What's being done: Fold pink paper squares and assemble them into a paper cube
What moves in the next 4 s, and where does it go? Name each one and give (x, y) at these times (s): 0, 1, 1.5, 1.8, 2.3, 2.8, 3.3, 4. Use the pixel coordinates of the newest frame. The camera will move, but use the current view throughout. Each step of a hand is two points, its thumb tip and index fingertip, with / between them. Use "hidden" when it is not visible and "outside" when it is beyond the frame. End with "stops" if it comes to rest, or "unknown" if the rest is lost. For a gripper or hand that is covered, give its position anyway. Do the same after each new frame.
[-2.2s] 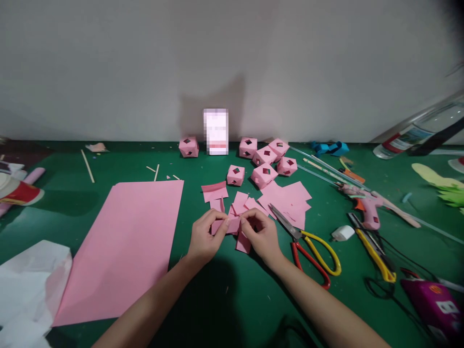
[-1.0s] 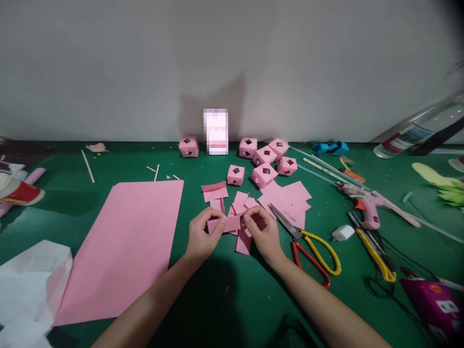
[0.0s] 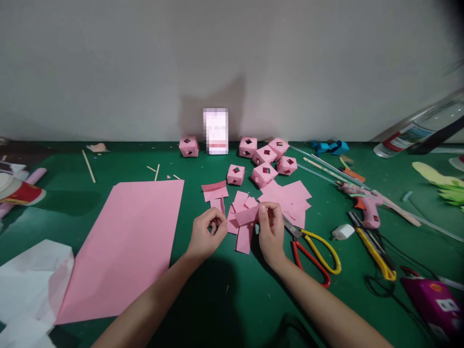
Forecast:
pink paper square: (215, 190) (215, 190) (215, 190) (215, 190) (218, 190) (218, 190) (216, 190) (225, 201)
left hand: (226, 223)/(225, 229) (217, 204)/(216, 186) (216, 204)/(215, 187) (217, 206)/(217, 189) (216, 207)/(218, 200) (216, 207)/(219, 201) (216, 206)/(217, 194) (219, 209)/(217, 207)
right hand: (263, 208)/(260, 211) (256, 214)/(255, 204) (255, 214)/(253, 204) (255, 213)/(252, 204) (255, 213)/(250, 206) (254, 213)/(250, 206) (253, 214)/(249, 206) (247, 218)/(244, 208)

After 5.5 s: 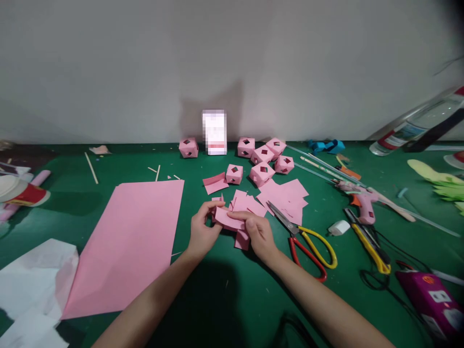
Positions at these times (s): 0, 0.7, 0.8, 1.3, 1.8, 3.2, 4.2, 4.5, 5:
pink paper square: (230, 219) (231, 225) (232, 225) (235, 226) (237, 227) (239, 229) (235, 231) (232, 230) (228, 228)
left hand: (225, 217)/(223, 204) (229, 223)/(230, 213) (231, 223)/(232, 218) (231, 219)/(230, 223) (231, 221)/(231, 222) (233, 221)/(231, 226) (229, 221)/(228, 224) (225, 218)/(224, 222) (223, 216)/(222, 220)
right hand: (245, 219)/(229, 217) (228, 229)/(230, 222) (230, 225)/(233, 223) (234, 217)/(238, 222) (236, 216)/(239, 222) (238, 215)/(238, 221) (234, 219)/(237, 229) (231, 221)/(233, 227) (230, 222)/(232, 225)

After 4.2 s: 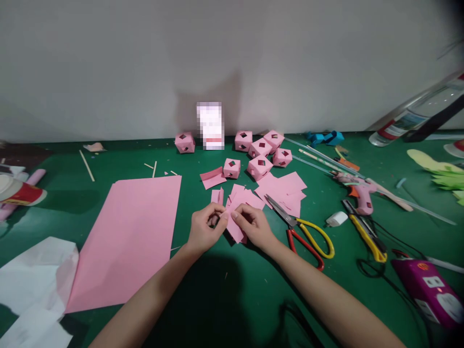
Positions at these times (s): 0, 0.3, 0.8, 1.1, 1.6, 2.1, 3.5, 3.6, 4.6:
pink paper square: (233, 224) (230, 223) (226, 222) (224, 219) (221, 216) (219, 215) (224, 216) (222, 215) (226, 216)
right hand: (231, 213)/(235, 223) (229, 215)/(231, 221) (227, 216)/(230, 219) (229, 215)/(230, 217) (230, 214)/(230, 217) (231, 212)/(232, 217) (242, 209)/(243, 213) (245, 206)/(244, 210) (241, 208)/(240, 212)

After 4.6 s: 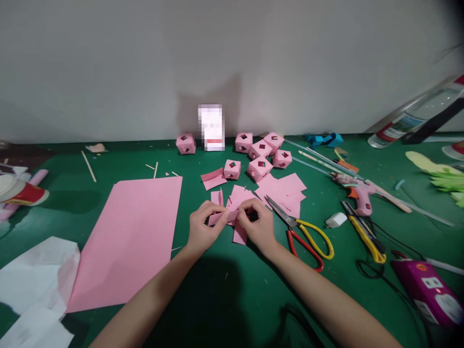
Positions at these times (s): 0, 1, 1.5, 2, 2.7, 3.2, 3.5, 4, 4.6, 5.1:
pink paper square: (226, 217) (241, 202) (242, 196) (242, 206) stops
pink paper square: (213, 178) (213, 178) (213, 178) (212, 176) (221, 230) (226, 232) (226, 230) (233, 231) (231, 228) (227, 237)
pink paper square: hidden hidden hidden (212, 176) (220, 228) (223, 230) (218, 227) (202, 224) (195, 225) (195, 225)
left hand: (227, 214)/(227, 216) (216, 208)/(218, 212) (204, 189)/(207, 180) (203, 175)/(206, 174) (212, 238)/(210, 234) (213, 233)/(214, 222) (216, 236)/(214, 222) (202, 225)/(200, 217) (228, 231)/(225, 222) (226, 231)/(225, 227)
right hand: (241, 209)/(240, 212) (256, 199)/(254, 202) (257, 201)/(257, 191) (252, 201)/(250, 194) (222, 246)/(231, 248) (227, 236)/(228, 241) (226, 235)/(232, 228) (231, 232)/(236, 227) (235, 235)/(237, 224) (234, 243)/(225, 229)

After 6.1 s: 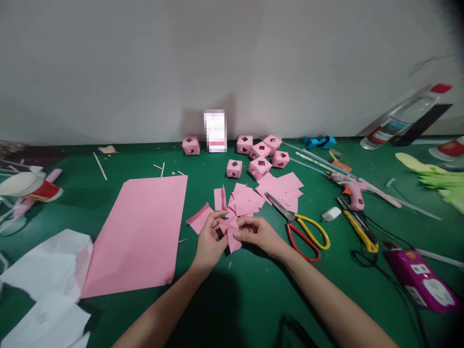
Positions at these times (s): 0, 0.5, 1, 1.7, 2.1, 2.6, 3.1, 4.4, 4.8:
pink paper square: (232, 233) (238, 225) (237, 226) (238, 230) (237, 229) (236, 229) (237, 231) stops
left hand: (237, 231)/(227, 214) (233, 225)/(231, 226) (232, 224)/(231, 228) (236, 230)/(236, 233) (235, 229)/(235, 232) (235, 227)/(235, 231) (234, 228)/(235, 233) (233, 229)/(228, 237) (232, 227)/(228, 235)
right hand: (234, 235)/(234, 231) (239, 226)/(241, 224) (237, 228)/(239, 225) (238, 226)/(239, 227) (237, 226)/(242, 229) (237, 223)/(238, 226) (239, 221)/(238, 225) (240, 221)/(245, 232) (236, 223)/(245, 236)

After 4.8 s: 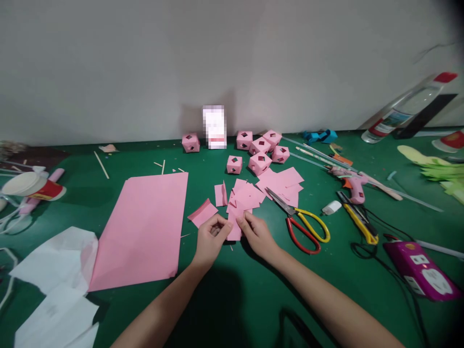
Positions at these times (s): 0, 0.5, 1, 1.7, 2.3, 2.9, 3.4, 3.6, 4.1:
pink paper square: (234, 226) (233, 224) (232, 223) (226, 229) (226, 232) (227, 230) (234, 233) (234, 232) (230, 226)
right hand: (237, 217)/(246, 231) (236, 220)/(244, 233) (234, 224)/(242, 237) (237, 224)/(238, 230) (239, 224)/(241, 226) (238, 221)/(238, 222) (239, 227)/(242, 230) (241, 226)/(244, 229) (247, 214)/(246, 217)

